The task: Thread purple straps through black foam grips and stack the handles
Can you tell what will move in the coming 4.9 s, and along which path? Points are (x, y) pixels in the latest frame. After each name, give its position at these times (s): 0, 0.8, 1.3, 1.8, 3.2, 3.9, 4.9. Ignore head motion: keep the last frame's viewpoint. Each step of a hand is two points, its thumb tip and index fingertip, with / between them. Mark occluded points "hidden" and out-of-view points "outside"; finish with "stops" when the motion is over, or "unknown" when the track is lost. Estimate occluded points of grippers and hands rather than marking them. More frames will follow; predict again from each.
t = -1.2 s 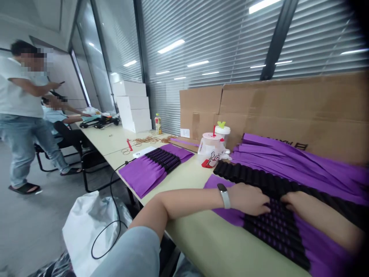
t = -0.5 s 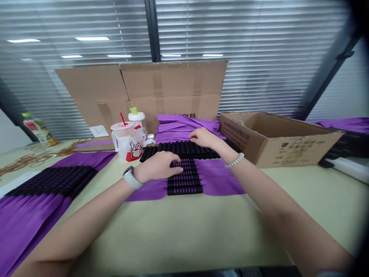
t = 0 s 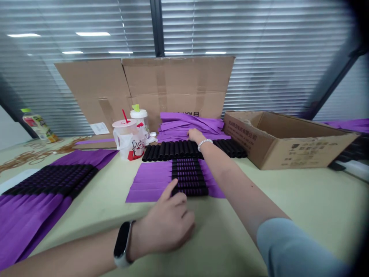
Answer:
purple strap with black foam grip: (192, 192) (205, 193) (204, 202) (221, 183) (204, 197) (201, 198) (208, 196)
left hand: (190, 217)/(183, 222) (186, 196)/(187, 191) (179, 200)/(177, 205) (167, 176)/(160, 182) (186, 203)/(186, 195) (186, 205)/(185, 197) (183, 199)/(182, 199)
right hand: (186, 139)/(188, 136) (215, 198)/(208, 188) (209, 204)/(203, 199) (221, 186)/(217, 180) (217, 202)/(212, 195) (221, 204)/(225, 196) (221, 197)/(215, 194)

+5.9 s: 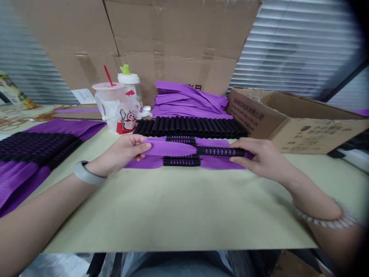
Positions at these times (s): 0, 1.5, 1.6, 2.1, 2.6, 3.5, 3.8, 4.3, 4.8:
purple strap with black foam grip: (218, 152) (200, 165) (191, 172) (187, 179) (187, 170) (185, 171) (184, 171) stops
left hand: (155, 146)/(145, 151) (169, 175)/(171, 156) (172, 177)/(175, 162) (168, 183)/(172, 176) (166, 174)/(171, 172) (173, 183)/(167, 157) (171, 179)/(170, 155) (170, 171)/(173, 167) (168, 172)/(169, 168)
right hand: (231, 156)/(229, 151) (214, 170)/(210, 164) (209, 175)/(204, 167) (207, 184)/(204, 178) (203, 171)/(202, 171) (204, 172)/(202, 171) (204, 171)/(201, 170) (206, 172)/(208, 173) (205, 172)/(207, 173)

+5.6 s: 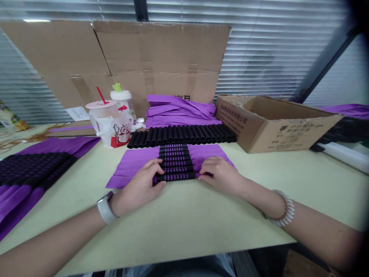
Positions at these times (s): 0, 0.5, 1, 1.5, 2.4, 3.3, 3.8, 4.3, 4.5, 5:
purple strap: hidden hidden hidden (185, 82) (185, 202) (218, 184) (229, 189) (223, 187) (226, 183) (208, 185)
left hand: (162, 180)/(163, 176) (164, 181)/(170, 173) (162, 182)/(169, 174) (164, 182)/(168, 163) (180, 205)/(170, 217) (176, 208)/(158, 221) (180, 224)/(159, 235) (173, 216)/(157, 226) (170, 204)/(164, 211) (173, 201)/(174, 207)
right hand: (199, 178)/(201, 178) (195, 175)/(190, 162) (171, 121)/(173, 117) (181, 82)/(184, 83) (187, 209)/(196, 210) (262, 150)/(282, 153) unknown

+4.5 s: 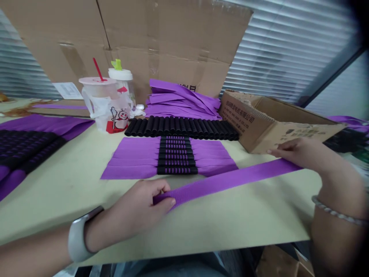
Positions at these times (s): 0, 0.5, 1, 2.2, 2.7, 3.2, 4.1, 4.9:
purple strap: (228, 181) (213, 182) (225, 204) (219, 199) (192, 194) (220, 211) (217, 202) (194, 195)
left hand: (171, 199)/(164, 205) (174, 196)/(174, 202) (178, 199)/(170, 201) (173, 198)/(188, 188) (177, 187)/(170, 199) (184, 215)/(172, 233) (177, 223)/(171, 249) (182, 199)/(170, 202)
right hand: (262, 151)/(280, 159) (182, 204)/(181, 195) (182, 207)/(199, 208) (199, 190)/(210, 198) (189, 200)/(191, 200) (180, 214)/(198, 220) (224, 204)/(246, 194) (189, 203)/(209, 207)

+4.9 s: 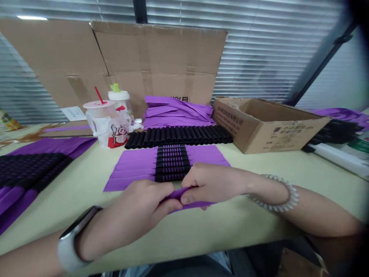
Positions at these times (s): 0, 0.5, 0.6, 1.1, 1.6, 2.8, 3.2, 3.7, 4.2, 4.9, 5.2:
purple strap: (187, 197) (181, 201) (182, 209) (180, 204) (134, 203) (115, 209) (110, 205) (106, 210) (102, 211) (94, 208) (93, 218)
left hand: (176, 202)/(167, 207) (179, 202)/(178, 200) (184, 208)/(177, 216) (160, 207)/(139, 217) (175, 202)/(173, 194) (176, 202)/(185, 194) (184, 201)/(184, 199) (187, 202)/(186, 205) (183, 197)/(182, 198) (175, 196)/(176, 203) (185, 204)/(181, 205)
right hand: (182, 205)/(200, 206) (185, 206)/(203, 210) (184, 211)/(203, 215) (217, 196)/(244, 192) (190, 199)/(213, 203) (204, 196)/(201, 188) (197, 199)/(194, 198) (196, 200)/(193, 204) (194, 194)/(192, 197) (201, 195)/(189, 203) (194, 200)/(190, 201)

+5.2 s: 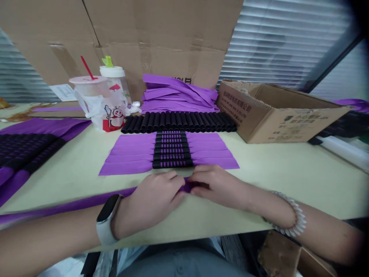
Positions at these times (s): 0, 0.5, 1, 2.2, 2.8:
purple strap: (86, 203) (88, 201) (86, 198) (171, 189) (221, 179)
left hand: (183, 192)/(178, 193) (181, 186)/(179, 185) (182, 188)/(179, 185) (172, 190)/(161, 193) (166, 188)/(162, 193)
right hand: (193, 188)/(188, 189) (191, 185)/(186, 183) (191, 188)/(190, 185) (240, 165)/(244, 173) (278, 159)/(270, 154)

